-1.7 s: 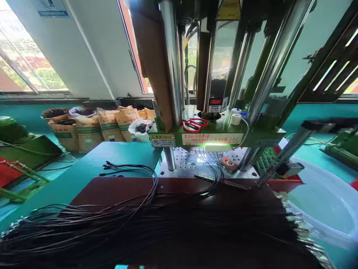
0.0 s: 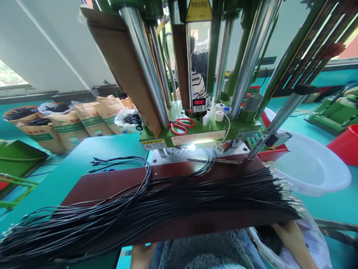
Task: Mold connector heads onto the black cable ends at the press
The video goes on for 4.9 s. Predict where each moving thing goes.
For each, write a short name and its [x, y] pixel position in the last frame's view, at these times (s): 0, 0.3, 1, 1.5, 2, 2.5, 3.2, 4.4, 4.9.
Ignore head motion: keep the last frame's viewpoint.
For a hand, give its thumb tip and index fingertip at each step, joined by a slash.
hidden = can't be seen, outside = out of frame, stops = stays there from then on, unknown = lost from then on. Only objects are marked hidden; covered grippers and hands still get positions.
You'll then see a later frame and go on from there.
long metal jig bar: [214, 161] [214, 161] [214, 161] [214, 161] [214, 161] [214, 161] [214, 161] [236, 179] [245, 180]
bunch of black cables with metal plugs: hidden hidden hidden [271, 204] [291, 222] [294, 222] [271, 246] [221, 228] [237, 237]
left hand: [160, 238]/[154, 236] outside/[170, 250] [217, 183]/[212, 186] [216, 217]/[214, 222] [224, 191]/[223, 189] [223, 178]/[220, 183] [287, 237]/[287, 239] [229, 193]/[225, 197] [260, 205]/[247, 208]
right hand: [269, 216]/[272, 213] [271, 218]/[271, 214] outside/[265, 235] [306, 176]/[288, 162] [305, 190]/[282, 180] [307, 195]/[285, 188] [278, 217]/[251, 198] [254, 195]/[245, 192] [261, 197]/[249, 186]

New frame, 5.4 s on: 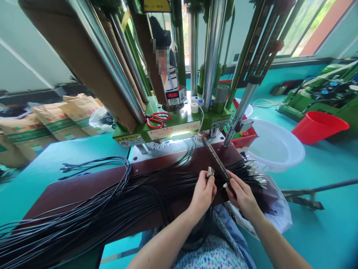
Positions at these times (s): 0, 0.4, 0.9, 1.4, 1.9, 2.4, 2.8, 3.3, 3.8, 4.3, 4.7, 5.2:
long metal jig bar: [218, 163] [217, 163] [216, 162] [218, 163] [218, 163] [218, 164] [214, 165] [218, 164] [211, 166] [212, 166] [210, 169] [209, 169]
bunch of black cables with metal plugs: [211, 210] [211, 210] [210, 211] [209, 207] [209, 207] [209, 207] [206, 208] [208, 206] [206, 207] [205, 204] [204, 204] [202, 202]

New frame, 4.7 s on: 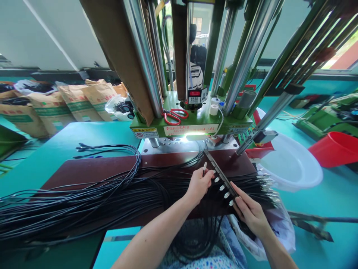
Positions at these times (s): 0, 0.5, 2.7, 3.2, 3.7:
long metal jig bar: [223, 178] [222, 178] hidden [226, 170] [227, 171]
bunch of black cables with metal plugs: [211, 213] [210, 210] hidden [214, 189] [214, 189]

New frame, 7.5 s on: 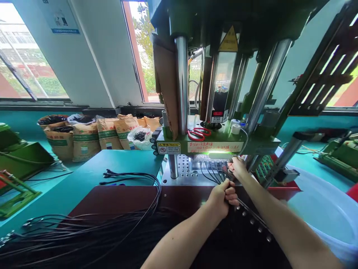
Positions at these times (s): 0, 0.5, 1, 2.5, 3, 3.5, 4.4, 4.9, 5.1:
long metal jig bar: [215, 161] [218, 167] [227, 183] hidden hidden [236, 188] hidden hidden hidden
bunch of black cables with metal plugs: [241, 235] [241, 235] [241, 235] [228, 182] [221, 181] [220, 186] [221, 187] [220, 187] [219, 185]
bunch of black cables with molded heads: [225, 191] [182, 230] [115, 174] [133, 174] stops
left hand: [229, 178]/[233, 184] [183, 207]/[183, 225] [121, 169]/[117, 169] [229, 178]/[230, 180] [219, 170]/[221, 172] [201, 165]/[198, 162] [202, 164]/[202, 162] [210, 161]/[208, 162] [207, 161]/[207, 163]
right hand: [230, 153]/[227, 157] [239, 160]/[236, 165] [244, 192]/[244, 189] unknown

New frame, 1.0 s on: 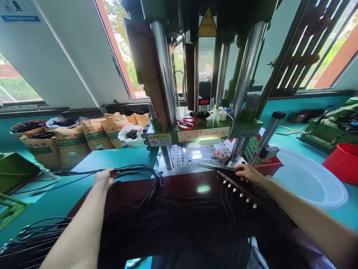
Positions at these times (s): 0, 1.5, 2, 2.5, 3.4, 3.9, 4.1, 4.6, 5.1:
long metal jig bar: [219, 167] hidden hidden [227, 170] hidden hidden hidden hidden hidden
bunch of black cables with metal plugs: [234, 211] [220, 166] [214, 166] [214, 171] [215, 171] [214, 171] [213, 170] [214, 171] [212, 167]
bunch of black cables with molded heads: [109, 173] [128, 171] stops
left hand: [114, 166]/[110, 166] [220, 161]/[221, 163] [211, 156]/[213, 158] [194, 154]/[192, 152] [195, 152]/[195, 151] [202, 149]/[200, 150] stops

